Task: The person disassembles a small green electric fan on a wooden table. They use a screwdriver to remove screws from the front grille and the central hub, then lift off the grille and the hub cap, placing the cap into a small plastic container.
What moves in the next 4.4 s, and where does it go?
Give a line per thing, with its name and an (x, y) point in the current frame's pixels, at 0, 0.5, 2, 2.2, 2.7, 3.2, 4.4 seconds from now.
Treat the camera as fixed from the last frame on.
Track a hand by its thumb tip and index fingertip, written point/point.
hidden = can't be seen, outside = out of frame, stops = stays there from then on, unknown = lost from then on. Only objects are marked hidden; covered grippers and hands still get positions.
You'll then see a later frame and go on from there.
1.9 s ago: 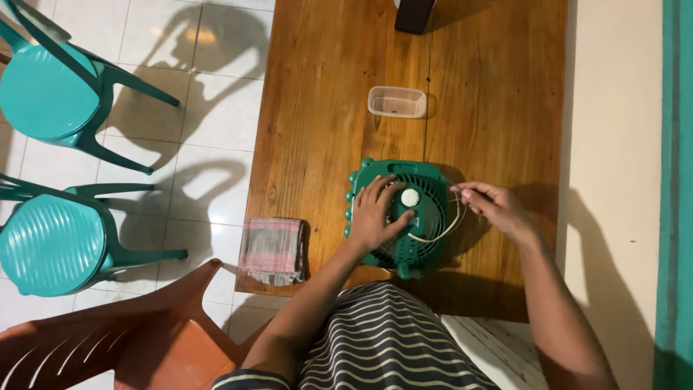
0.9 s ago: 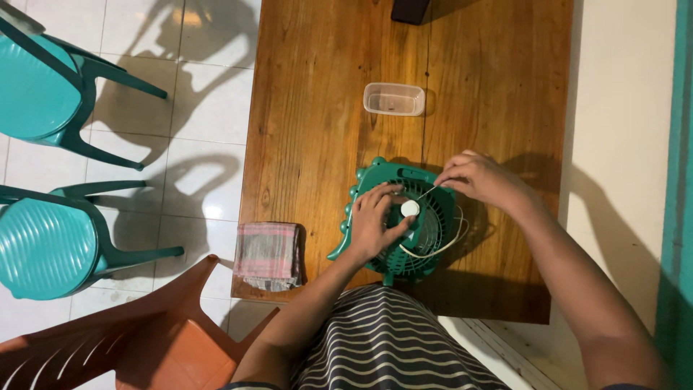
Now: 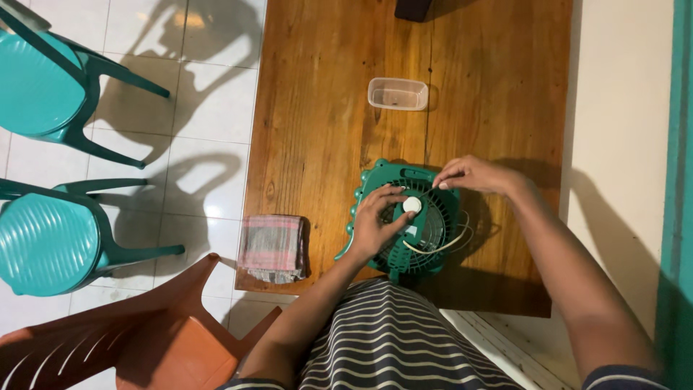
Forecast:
white round cap: (412, 205) (410, 205) (413, 208) (413, 209) (412, 207) (383, 191) (425, 219)
dark-handled screwdriver: (432, 188) (435, 194) (439, 204) (440, 208) (436, 209) (453, 202) (465, 229)
left hand: (411, 217)/(404, 201) (411, 217)/(405, 198) (412, 220)/(405, 204) (412, 220)/(406, 204) (411, 218)/(406, 202) (370, 191)/(385, 191) (422, 237)/(418, 207)
right hand: (441, 190)/(433, 188) (445, 195)/(437, 192) (444, 208)/(436, 204) (447, 211)/(440, 206) (441, 212)/(435, 208) (445, 205)/(444, 195) (451, 252)/(451, 202)

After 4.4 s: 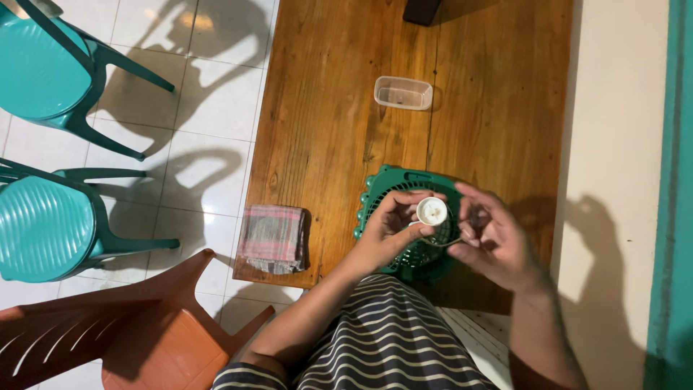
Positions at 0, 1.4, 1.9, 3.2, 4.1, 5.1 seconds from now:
small green electric fan: (409, 222) (409, 222) (409, 222) (409, 222) (416, 229) (406, 238)
white round cap: (432, 211) (439, 219) (439, 215) (394, 100) (390, 122) (390, 122)
dark-handled screwdriver: (472, 221) (484, 226) (493, 212) (501, 231) (482, 222) (466, 229)
small clear plastic container: (403, 93) (403, 93) (403, 93) (403, 93) (403, 93) (408, 138)
left hand: (429, 228)/(426, 199) (432, 233)/(441, 197) (429, 227)/(440, 199) (389, 98)/(386, 95) (373, 191)/(369, 180) (387, 152)/(393, 119)
right hand: (456, 244)/(459, 195) (518, 253)/(506, 230) (474, 237)/(483, 226) (482, 229)/(491, 238) (452, 227)/(470, 220) (436, 236)/(456, 229)

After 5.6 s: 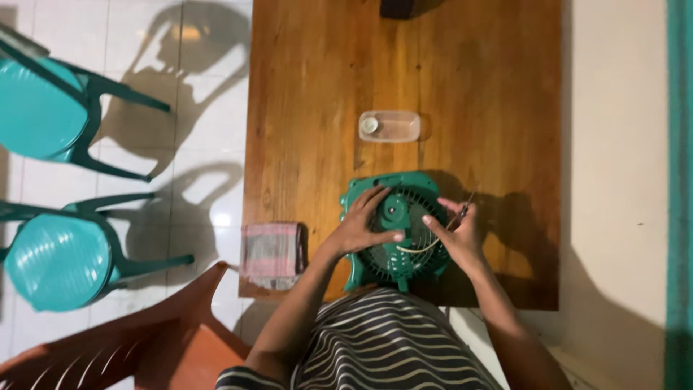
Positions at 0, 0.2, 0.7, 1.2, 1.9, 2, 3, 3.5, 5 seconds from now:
small green electric fan: (397, 230) (394, 221) (391, 220) (384, 220) stops
dark-handled screwdriver: (465, 210) (464, 210) (441, 207) (420, 209) hidden hidden (399, 211) (410, 207) (413, 208)
right hand: (429, 219)/(453, 206) (429, 218)/(455, 209) (451, 218)/(447, 203) (426, 218)/(429, 207) (417, 218)/(402, 208) (417, 218)/(400, 208) (416, 221)/(405, 207) (413, 215)/(419, 205) (420, 212)/(426, 207)

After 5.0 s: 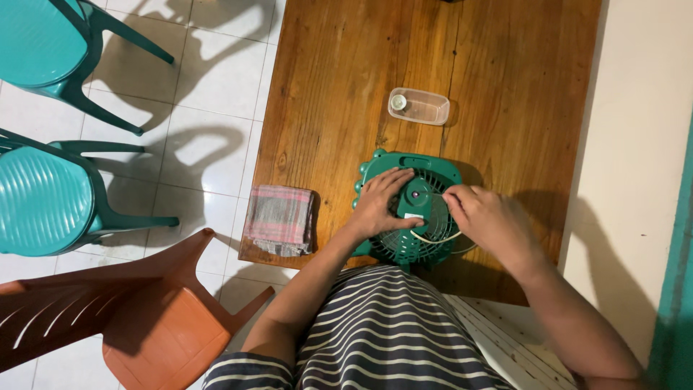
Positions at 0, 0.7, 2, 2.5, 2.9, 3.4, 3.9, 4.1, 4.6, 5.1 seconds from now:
dark-handled screwdriver: (439, 195) (431, 199) (433, 197) (430, 193) (440, 189) (454, 195) (458, 193) (456, 191) (477, 191) (487, 213)
left hand: (420, 227)/(411, 173) (420, 227)/(411, 173) (420, 227)/(390, 162) (420, 228)/(392, 165) (420, 228)/(395, 166) (416, 219)/(413, 186) (407, 190)/(405, 184) (405, 189)/(413, 185) (395, 190)/(396, 173) (370, 198)/(349, 181)
right hand: (446, 200)/(452, 196) (437, 189)/(444, 212) (436, 200)/(446, 194) (433, 198)/(439, 190) (443, 199)/(447, 185) (464, 200)/(466, 193) (465, 194)/(456, 191) (466, 196)/(456, 192) (480, 198)/(483, 186) (485, 223)/(487, 215)

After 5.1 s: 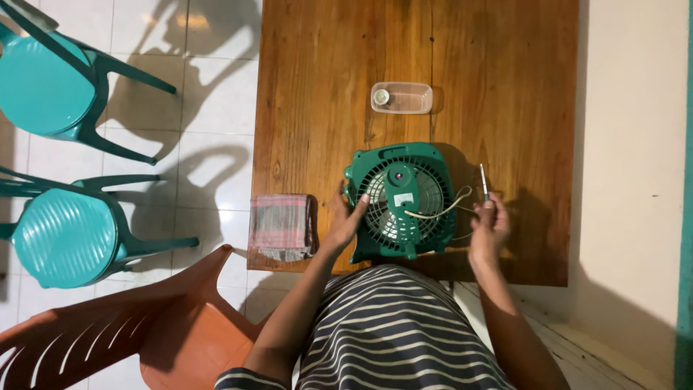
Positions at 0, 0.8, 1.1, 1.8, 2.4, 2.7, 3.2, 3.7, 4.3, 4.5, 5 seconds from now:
small green electric fan: (401, 202) (475, 195) (473, 196) (398, 194) (388, 192) stops
dark-handled screwdriver: (486, 195) (601, 197) (589, 197) (461, 186) (433, 216) (422, 218) (410, 220) (409, 216) (411, 218) (415, 222) (410, 220)
left hand: (363, 196)/(343, 182) (401, 210)/(389, 165) (403, 217)/(387, 168) (343, 189)/(360, 191) (337, 192)/(351, 193) stops
right hand: (486, 205)/(487, 196) (604, 224)/(585, 211) (592, 224)/(577, 210) (471, 196)/(466, 185) (442, 230)/(442, 217) (425, 231)/(427, 215) (409, 234)/(413, 218) (410, 224)/(410, 211) (403, 227)/(405, 207) (409, 228)/(412, 212) (403, 229)/(408, 218)

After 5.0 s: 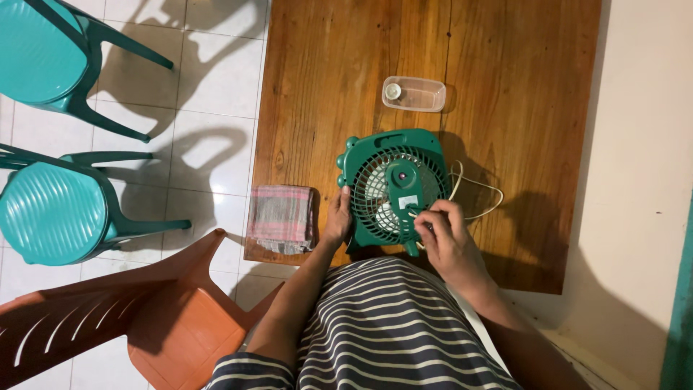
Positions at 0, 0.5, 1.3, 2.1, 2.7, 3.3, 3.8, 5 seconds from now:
right hand: (415, 229)/(421, 217) (426, 229)/(427, 215) (424, 227)/(425, 216) (420, 228)/(420, 210) (425, 230)/(423, 214) (422, 221)/(421, 209) (421, 224)/(425, 208) (421, 248)/(417, 241)

